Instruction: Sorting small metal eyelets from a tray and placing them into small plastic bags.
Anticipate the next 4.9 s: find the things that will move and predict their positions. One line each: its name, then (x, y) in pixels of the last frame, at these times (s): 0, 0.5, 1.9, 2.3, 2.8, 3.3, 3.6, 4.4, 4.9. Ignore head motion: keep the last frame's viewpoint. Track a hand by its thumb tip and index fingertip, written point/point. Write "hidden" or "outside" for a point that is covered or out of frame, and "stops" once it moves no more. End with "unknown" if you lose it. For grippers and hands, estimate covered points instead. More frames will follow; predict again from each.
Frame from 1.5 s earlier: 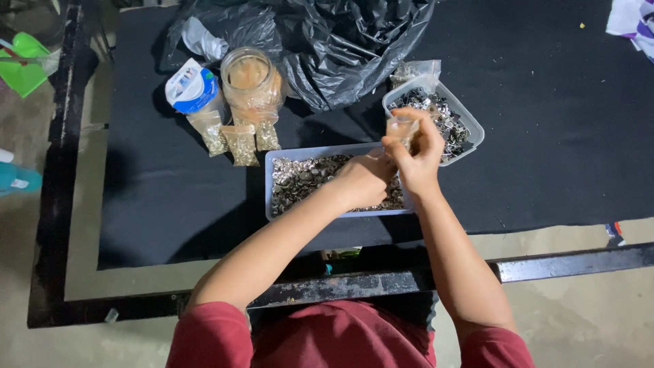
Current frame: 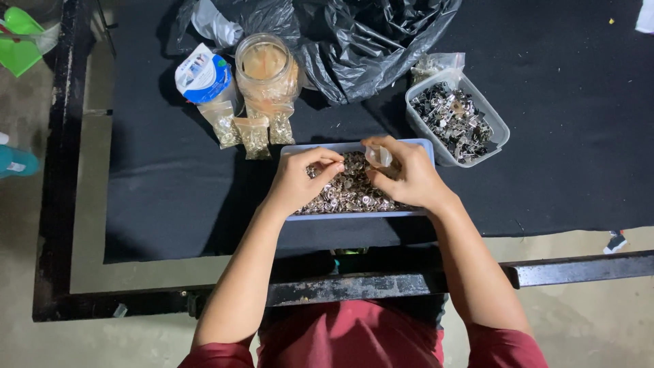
small clear plastic bag of eyelets: (380, 158) (375, 162) (378, 180) (376, 170) (410, 151) (408, 152) (383, 172) (376, 169) (375, 168)
left hand: (342, 166)/(345, 160) (372, 162)/(376, 154) (331, 199)/(327, 171) (334, 168)/(343, 160) (343, 177)/(346, 164) (356, 181)/(365, 165) (324, 160)/(336, 158) (335, 171)/(342, 174) (341, 178)/(340, 174)
right hand: (368, 177)/(365, 150) (364, 168)/(364, 153) (353, 195)/(358, 178) (368, 179)/(369, 166) (384, 141)/(388, 143) (384, 142)/(390, 146) (363, 179)/(366, 165) (365, 181)/(367, 157) (358, 174)/(362, 163)

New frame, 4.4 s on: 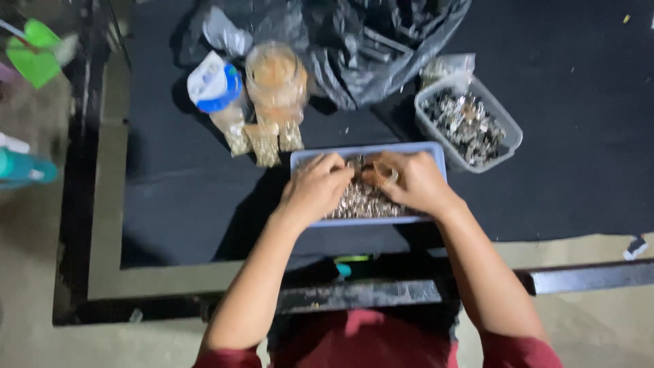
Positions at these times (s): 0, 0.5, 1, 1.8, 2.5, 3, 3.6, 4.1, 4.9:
small clear plastic bag of eyelets: (386, 174) (385, 173) (386, 178) (400, 177) (398, 182) (391, 184) (378, 173) (433, 137) (384, 179)
left hand: (345, 177)/(352, 180) (351, 184)/(350, 180) (346, 175)/(349, 177) (364, 178)/(374, 168) (372, 194)/(366, 175) (363, 181)/(356, 171) (355, 168)/(365, 162) (347, 180)/(355, 168) (354, 181)/(361, 164)
right hand: (376, 187)/(377, 162) (368, 179)/(372, 169) (376, 195)/(380, 177) (369, 181)/(371, 174) (371, 193)/(376, 190) (367, 194)/(373, 188) (370, 183)/(383, 180) (428, 132)/(424, 120) (368, 190)/(372, 187)

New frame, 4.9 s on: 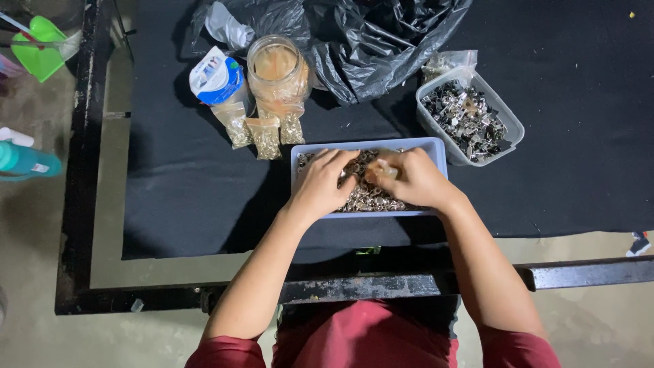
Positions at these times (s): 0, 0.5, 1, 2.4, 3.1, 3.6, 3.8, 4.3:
small clear plastic bag of eyelets: (384, 171) (381, 178) (386, 167) (381, 168) (380, 166) (394, 161) (390, 167) (386, 175)
left hand: (354, 174)/(362, 157) (354, 178)/(359, 171) (357, 179)/(358, 171) (346, 170)/(356, 158) (352, 165)/(365, 164) (353, 162)/(362, 159) (355, 161)/(361, 154) (376, 179)/(382, 177)
right hand: (368, 182)/(372, 179) (369, 185)/(372, 177) (370, 174)/(371, 169) (377, 177)/(371, 161) (376, 179)/(378, 163) (382, 172)/(381, 161) (377, 178)/(378, 167) (367, 182)/(377, 180)

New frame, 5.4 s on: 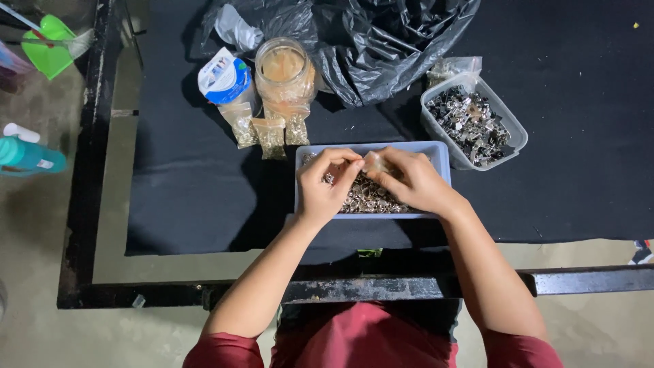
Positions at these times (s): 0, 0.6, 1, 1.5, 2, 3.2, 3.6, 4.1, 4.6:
small clear plastic bag of eyelets: (375, 164) (384, 162) (365, 162) (331, 152) (293, 151) (312, 150) (292, 154) (299, 150) (309, 148)
left hand: (361, 160)/(358, 157) (356, 161)/(364, 147) (356, 166)/(368, 155) (333, 157)/(343, 147) (269, 135)/(298, 131) (316, 153)/(326, 150) (283, 145)/(301, 141) (300, 147)/(313, 143) (311, 151)/(321, 149)
right hand: (373, 176)/(372, 168) (376, 163)/(380, 148) (395, 152)/(394, 118) (365, 186)/(360, 180) (341, 180)/(332, 175) (380, 196)/(367, 189) (328, 196)/(316, 187) (320, 199)/(322, 191) (364, 179)/(352, 173)

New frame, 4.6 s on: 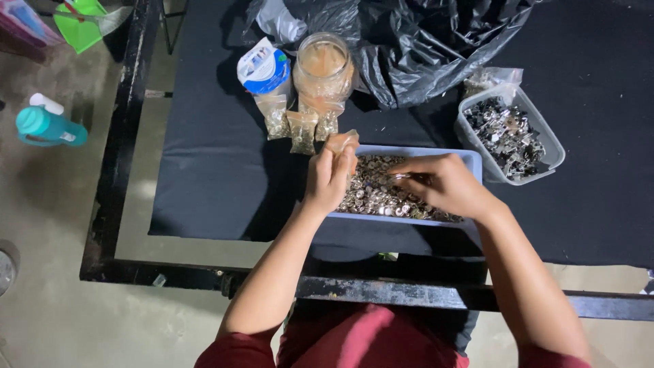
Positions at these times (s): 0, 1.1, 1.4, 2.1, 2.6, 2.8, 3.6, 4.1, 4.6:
small clear plastic bag of eyelets: (343, 146) (366, 162) (385, 174) (396, 186) (385, 166) (382, 164) (406, 171) (393, 159) (397, 166)
left hand: (346, 149)/(355, 148) (374, 166)/(373, 160) (391, 181)/(392, 180) (404, 197)/(399, 183) (390, 173)/(395, 161) (383, 169)/(388, 159) (413, 181)/(405, 170) (399, 163)/(399, 157) (406, 171)/(402, 161)
right hand: (398, 182)/(386, 175) (434, 178)/(420, 177) (424, 179)/(414, 184) (416, 188)/(416, 185) (416, 187)/(413, 181) (409, 200)/(406, 191) (411, 200)/(406, 191) (421, 181)/(415, 174) (421, 179)/(417, 174)

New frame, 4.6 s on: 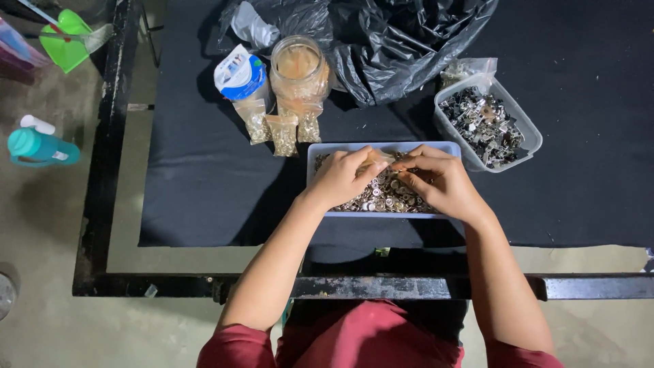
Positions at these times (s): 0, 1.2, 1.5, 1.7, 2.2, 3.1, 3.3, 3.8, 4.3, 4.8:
small clear plastic bag of eyelets: (376, 162) (370, 154) (374, 166) (377, 169) (363, 148) (367, 153) (368, 154) (376, 167) (378, 163) (373, 159)
left hand: (384, 166)/(381, 156) (380, 158)/(376, 154) (388, 174)/(380, 164) (389, 182)/(381, 164) (373, 151)/(372, 144) (374, 153)/(376, 151) (377, 156)/(377, 153) (385, 173)/(376, 169) (385, 170)/(381, 168) (381, 162)/(378, 162)
right hand: (400, 173)/(395, 168) (389, 167)/(385, 162) (405, 159)/(405, 152) (399, 167)/(398, 162) (402, 158)/(404, 148) (384, 177)/(384, 170) (399, 163)/(394, 158) (399, 161)/(404, 148) (395, 162)/(395, 157) (383, 179)/(382, 166)

